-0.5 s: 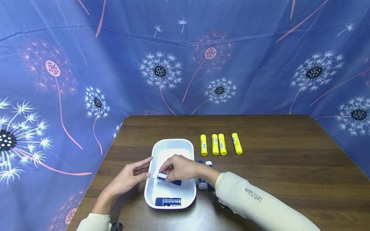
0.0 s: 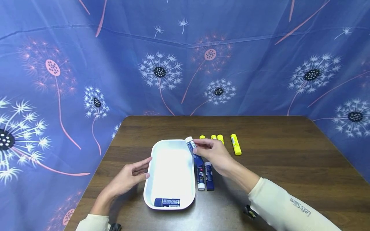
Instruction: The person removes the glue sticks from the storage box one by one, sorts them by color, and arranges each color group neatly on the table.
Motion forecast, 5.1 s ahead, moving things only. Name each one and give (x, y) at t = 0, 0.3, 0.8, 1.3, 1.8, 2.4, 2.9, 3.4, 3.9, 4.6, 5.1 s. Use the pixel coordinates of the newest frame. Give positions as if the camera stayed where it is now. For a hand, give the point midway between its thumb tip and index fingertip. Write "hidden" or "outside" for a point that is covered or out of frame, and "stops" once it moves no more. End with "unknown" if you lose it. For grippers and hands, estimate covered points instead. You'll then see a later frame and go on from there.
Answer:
blue glue stick: (194, 151) (213, 156) (226, 173) (227, 175) (227, 175) (225, 172) stops
blue glue stick: (169, 202) (169, 202) (169, 202) (169, 202) (169, 202) (169, 202) (169, 202) (169, 202) (169, 202) (169, 200) (170, 186)
right hand: (196, 148) (217, 152) (229, 168) (231, 172) (231, 172) (221, 151) (183, 161) (166, 193) (167, 203) (165, 203) (168, 186)

